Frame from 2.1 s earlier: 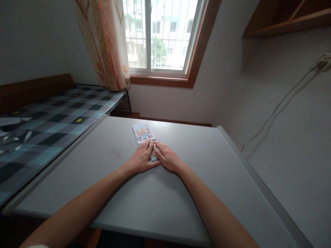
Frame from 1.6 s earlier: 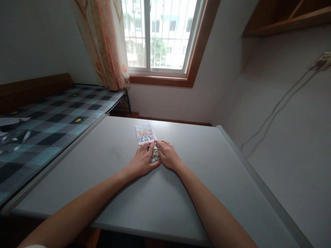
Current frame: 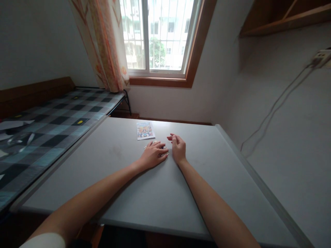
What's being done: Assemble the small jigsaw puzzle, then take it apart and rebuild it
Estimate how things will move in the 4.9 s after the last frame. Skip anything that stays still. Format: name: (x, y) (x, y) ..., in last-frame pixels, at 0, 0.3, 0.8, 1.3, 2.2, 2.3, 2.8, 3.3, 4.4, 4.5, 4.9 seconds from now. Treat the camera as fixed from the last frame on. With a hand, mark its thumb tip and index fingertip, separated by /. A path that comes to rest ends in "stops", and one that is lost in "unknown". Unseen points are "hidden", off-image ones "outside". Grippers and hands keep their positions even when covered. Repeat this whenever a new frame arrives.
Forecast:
pile of small jigsaw pieces: (156, 148) (149, 150) (118, 143) (111, 139) (119, 136) (120, 136) (119, 132) (115, 135) stops
left hand: (167, 156)/(170, 152) (159, 159)/(162, 156) (129, 145)/(131, 144) (134, 135)/(137, 130) (127, 145)/(122, 131) (128, 142)/(119, 129) (125, 132)/(122, 129) (158, 156)/(161, 143) unknown
right hand: (174, 136)/(170, 135) (174, 136)/(169, 135) (173, 136)/(168, 136) (173, 136)/(168, 137) (171, 137)/(167, 138) (170, 138)/(166, 138) (169, 139)/(166, 137) (173, 140)/(177, 131) (170, 143)/(175, 136) stops

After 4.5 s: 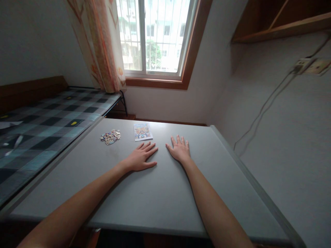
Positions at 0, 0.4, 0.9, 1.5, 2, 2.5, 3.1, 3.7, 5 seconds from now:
pile of small jigsaw pieces: (111, 136) (111, 136) (111, 136) (111, 136) (111, 136) (111, 136) (111, 136) (113, 134) (161, 144)
puzzle picture card: (143, 132) (143, 132) (143, 132) (139, 130) (139, 130) (151, 134) (139, 129) stops
right hand: (167, 144)/(172, 137) (167, 145)/(172, 137) (167, 144)/(172, 137) (169, 141)/(170, 139) (168, 142)/(169, 139) (162, 144)/(165, 131) (158, 146)/(158, 136) (158, 145)/(157, 136) (167, 139)/(166, 135)

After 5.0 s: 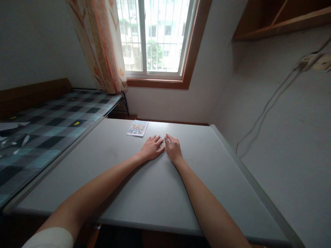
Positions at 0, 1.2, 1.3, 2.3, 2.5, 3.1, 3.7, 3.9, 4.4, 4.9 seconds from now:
pile of small jigsaw pieces: (160, 143) (159, 138) stops
puzzle picture card: (138, 128) (128, 131) stops
left hand: (165, 149)/(165, 140) (134, 140)/(133, 135) (134, 140)/(133, 135) (134, 141)/(133, 136) (134, 141)/(133, 136) (148, 154)/(153, 149) (154, 143)/(153, 143) (157, 146)/(159, 144) (157, 150)/(160, 146) (156, 149)/(160, 145)
right hand: (166, 138)/(165, 135) (153, 139)/(158, 133) (155, 137)/(159, 132) (166, 135)/(167, 130) (170, 137)/(168, 132) (156, 145)/(156, 142) (164, 141)/(162, 138) (163, 143)/(162, 139) (160, 145)/(157, 142) (160, 144)/(157, 143)

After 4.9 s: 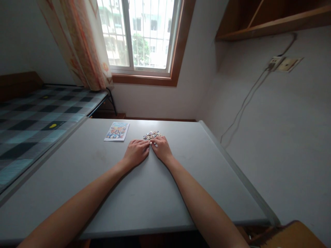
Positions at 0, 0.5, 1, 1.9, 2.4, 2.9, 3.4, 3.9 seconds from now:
left hand: (149, 148)/(152, 144) (145, 145)/(146, 143) (147, 146)/(150, 140) (144, 144)/(145, 141) (147, 147)/(150, 145) (149, 150)/(153, 146) (150, 149)/(151, 148) (148, 147)/(148, 148)

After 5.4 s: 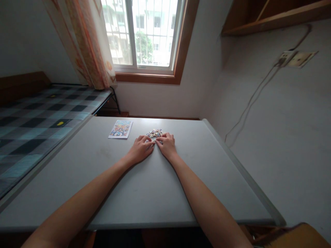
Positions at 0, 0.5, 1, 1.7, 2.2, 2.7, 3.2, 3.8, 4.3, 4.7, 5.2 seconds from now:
right hand: (157, 140)/(155, 140) (154, 142)/(154, 141) (158, 140)/(157, 138) (158, 140)/(154, 137) (169, 136)/(169, 132) (168, 137)/(167, 136) (158, 138)/(157, 139) (161, 139)/(162, 137) stops

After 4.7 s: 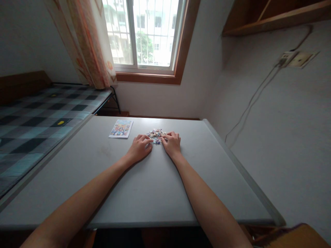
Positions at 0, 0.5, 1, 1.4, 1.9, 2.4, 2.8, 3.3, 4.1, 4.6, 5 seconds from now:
right hand: (162, 137)/(162, 138) (161, 137)/(160, 136) (162, 138)/(162, 136) (162, 138)/(162, 137) (164, 135)/(163, 136) (164, 137)/(163, 136) (164, 138)/(162, 137) (165, 138)/(165, 134) (158, 140)/(160, 133) (161, 138)/(164, 131) (164, 137)/(166, 131)

